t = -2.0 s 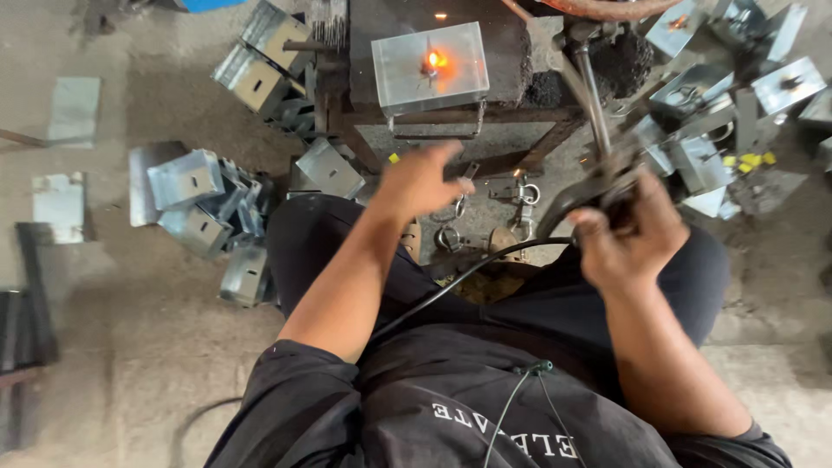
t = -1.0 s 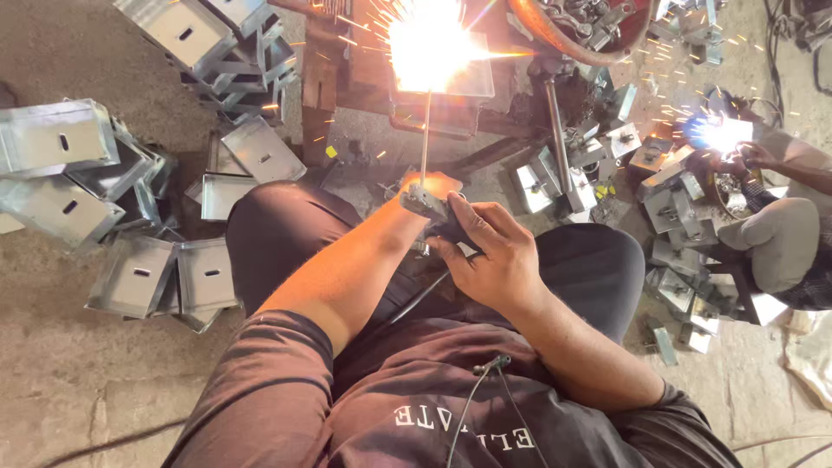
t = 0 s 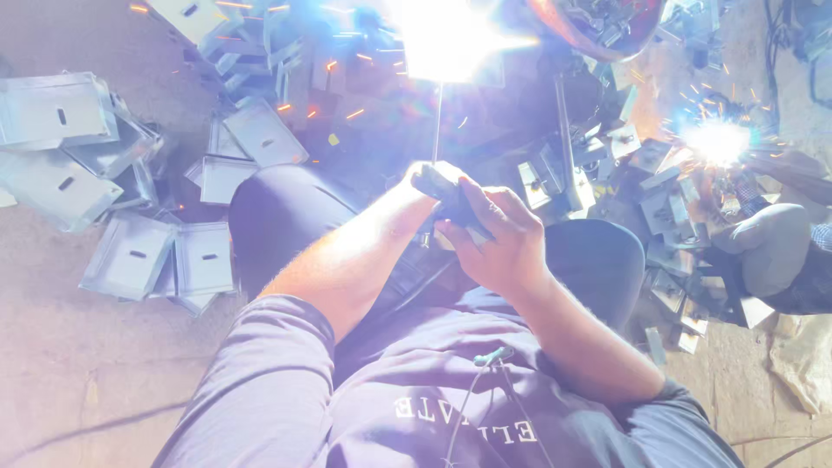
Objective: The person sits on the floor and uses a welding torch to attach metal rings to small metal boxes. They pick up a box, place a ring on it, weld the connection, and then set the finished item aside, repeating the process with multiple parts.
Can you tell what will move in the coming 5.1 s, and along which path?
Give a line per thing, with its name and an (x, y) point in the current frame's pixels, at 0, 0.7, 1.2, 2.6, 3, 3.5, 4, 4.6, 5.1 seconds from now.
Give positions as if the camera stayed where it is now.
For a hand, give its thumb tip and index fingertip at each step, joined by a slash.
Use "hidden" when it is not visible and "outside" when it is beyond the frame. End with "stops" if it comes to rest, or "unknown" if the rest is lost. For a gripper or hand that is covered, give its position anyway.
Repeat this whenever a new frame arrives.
welding electrode holder with rod: (449, 198) (453, 195) (450, 193) (625, 312) (636, 305) stops
slotted galvanized metal box: (455, 49) (455, 49) (455, 49) (432, 54) (825, 230) hidden hidden hidden hidden
slotted galvanized metal box: (55, 110) (55, 110) (55, 110) (55, 110) (55, 110) (55, 110) (55, 110) (4, 75) (18, 82)
left hand: (461, 199)/(456, 184) (464, 198)/(460, 180) (462, 201)/(458, 182) (422, 104)/(459, 37) (741, 193)/(805, 130) (344, 181)/(341, 133) (211, 184)/(190, 182) (116, 102)/(72, 91) (141, 112)/(83, 102)
right hand: (441, 224)/(462, 173) (443, 224)/(466, 173) (441, 220)/(464, 171) (615, 301)/(592, 319) (643, 309)/(619, 318) (671, 239)/(651, 248) (599, 173)/(589, 175) (561, 167)/(558, 173) (557, 171)/(556, 176)

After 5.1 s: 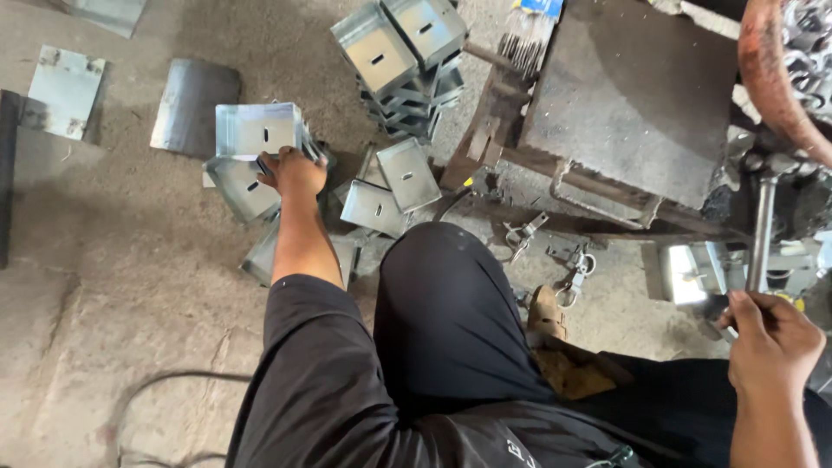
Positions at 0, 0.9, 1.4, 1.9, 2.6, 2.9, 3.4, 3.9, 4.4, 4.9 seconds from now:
slotted galvanized metal box: (259, 131) (644, 192) (652, 194) (652, 194) (652, 194) (652, 194) (652, 194) (652, 194) (652, 194) (639, 189)
metal ring with flat tab: hidden hidden hidden (829, 122) (649, 174) (623, 143) (639, 156) (630, 159) (619, 161) (606, 158)
steel-handled hammer: (762, 224) (762, 224) (762, 224) (762, 224) (755, 205) (743, 205) (768, 220) outside outside (690, 246)
left hand: (327, 154)/(291, 140) (568, 241)/(595, 235) (787, 179)/(799, 139) (829, 129)/outside (658, 143)/(654, 146) (641, 115)/(638, 114) (659, 131)/(657, 123) (650, 133)/(639, 130) (637, 139)/(635, 126) (606, 131)/(600, 123)
right hand: (740, 300)/(736, 304) (684, 244)/(679, 242) (684, 233)/(689, 219) (746, 236)/(747, 226) (756, 240)/(765, 234) (720, 250)/(741, 233) (725, 264)/(742, 259) outside outside (668, 284)/(675, 268)

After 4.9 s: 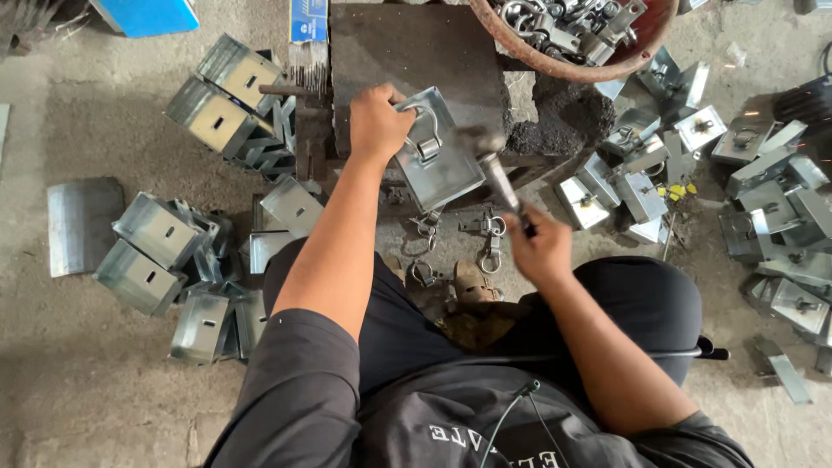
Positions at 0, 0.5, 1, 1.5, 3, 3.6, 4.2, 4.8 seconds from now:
welding electrode holder with rod: (712, 350) (712, 350) (703, 344) (695, 339) (595, 191) stops
slotted galvanized metal box: (434, 149) (434, 78) (418, 79) (418, 81) (422, 96) stops
metal ring with flat tab: (422, 133) (407, 50) (409, 75) (409, 70) (406, 71) (407, 76) (407, 81) hidden
steel-handled hammer: (498, 179) (562, 127) (558, 135) stops
left hand: (410, 110)/(402, 106) (426, 120)/(420, 121) (414, 80)/(408, 61) (411, 66)/(404, 57) (400, 64)/(396, 64) (389, 67)/(383, 61) (393, 67)/(387, 63) (388, 71)/(377, 64)
right hand: (506, 216)/(513, 201) (569, 177)/(578, 150) (633, 191)/(651, 172) (670, 316)/(647, 317) (536, 210)/(575, 185) stops

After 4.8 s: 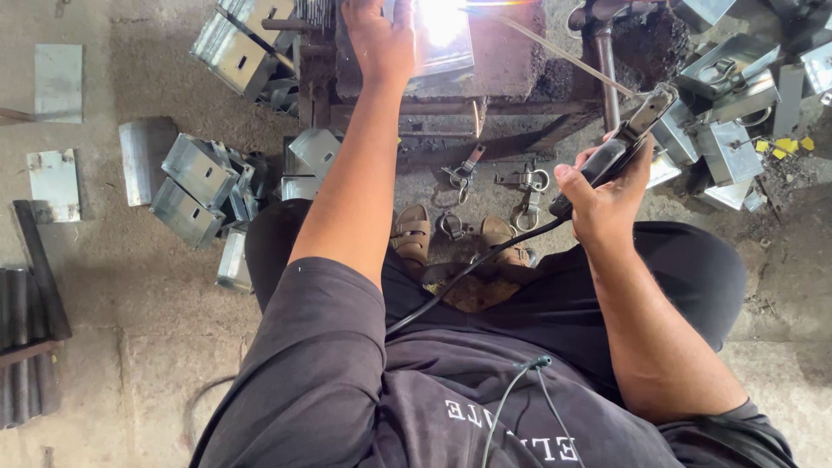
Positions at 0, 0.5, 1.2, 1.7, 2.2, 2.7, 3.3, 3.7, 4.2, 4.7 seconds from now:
welding electrode holder with rod: (614, 151) (612, 150) (650, 141) (658, 145) (660, 158) (707, 151) (652, 146) (646, 152) stops
slotted galvanized metal box: (432, 35) (431, 34) (421, 29) (426, 10) (437, 16) outside (440, 46) stops
metal ring with flat tab: hidden hidden (419, 3) outside outside outside hidden hidden hidden hidden
left hand: outside outside outside (478, 62)/(387, 32) (370, 82)/(447, 66) (392, 51)/(411, 31) (379, 109)/(368, 7) stops
right hand: (563, 169)/(609, 142) (556, 165)/(607, 138) (614, 147)/(660, 118) (677, 126)/(677, 116) (683, 133)/(701, 114) (695, 142)/(717, 123) (613, 162)/(654, 115) (608, 167)/(639, 136) (608, 170)/(640, 132) (607, 169)/(634, 146)

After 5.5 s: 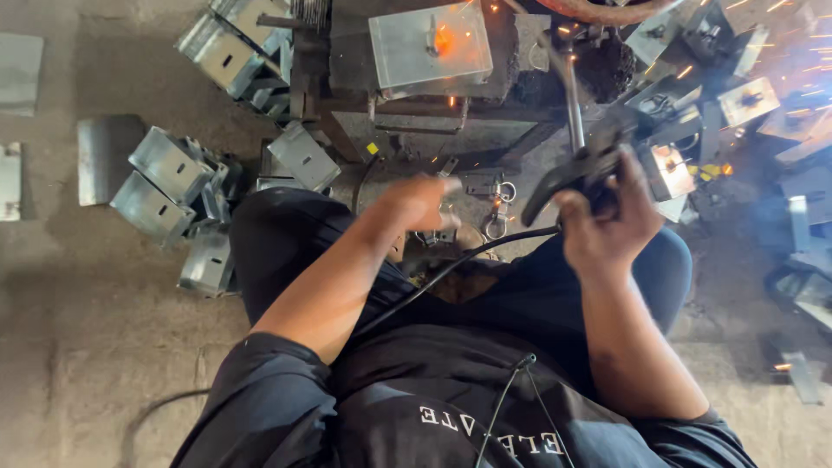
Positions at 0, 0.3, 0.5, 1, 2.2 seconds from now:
welding electrode holder with rod: (585, 166) (436, 214) (421, 200) (417, 198) (402, 186)
left hand: (458, 220)/(460, 177) (482, 220)/(485, 183) (480, 215)/(480, 180) (481, 228)/(481, 198) (467, 229)/(457, 210)
right hand: (559, 191)/(602, 149) (429, 238)/(444, 200) (413, 227)/(419, 186) (409, 221)/(411, 181) (408, 198)/(419, 161)

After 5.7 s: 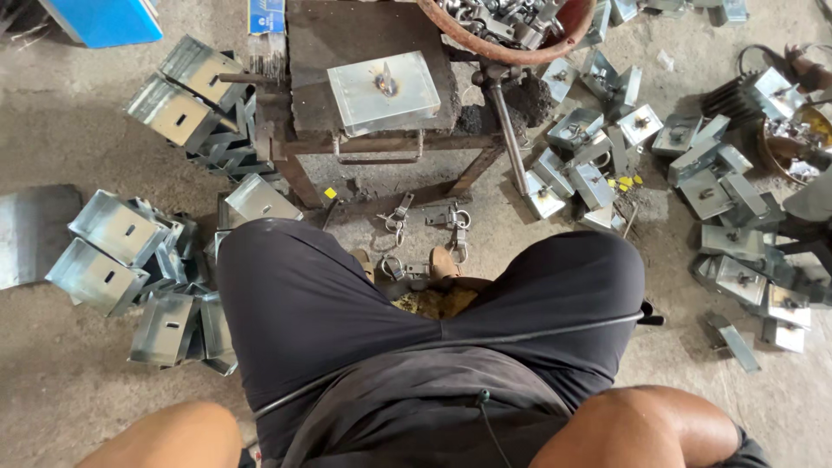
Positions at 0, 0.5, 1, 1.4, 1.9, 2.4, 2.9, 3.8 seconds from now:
welding electrode holder with rod: (650, 316) (650, 316) (650, 316) (646, 326) (723, 235) (419, 188) (392, 205) (381, 216)

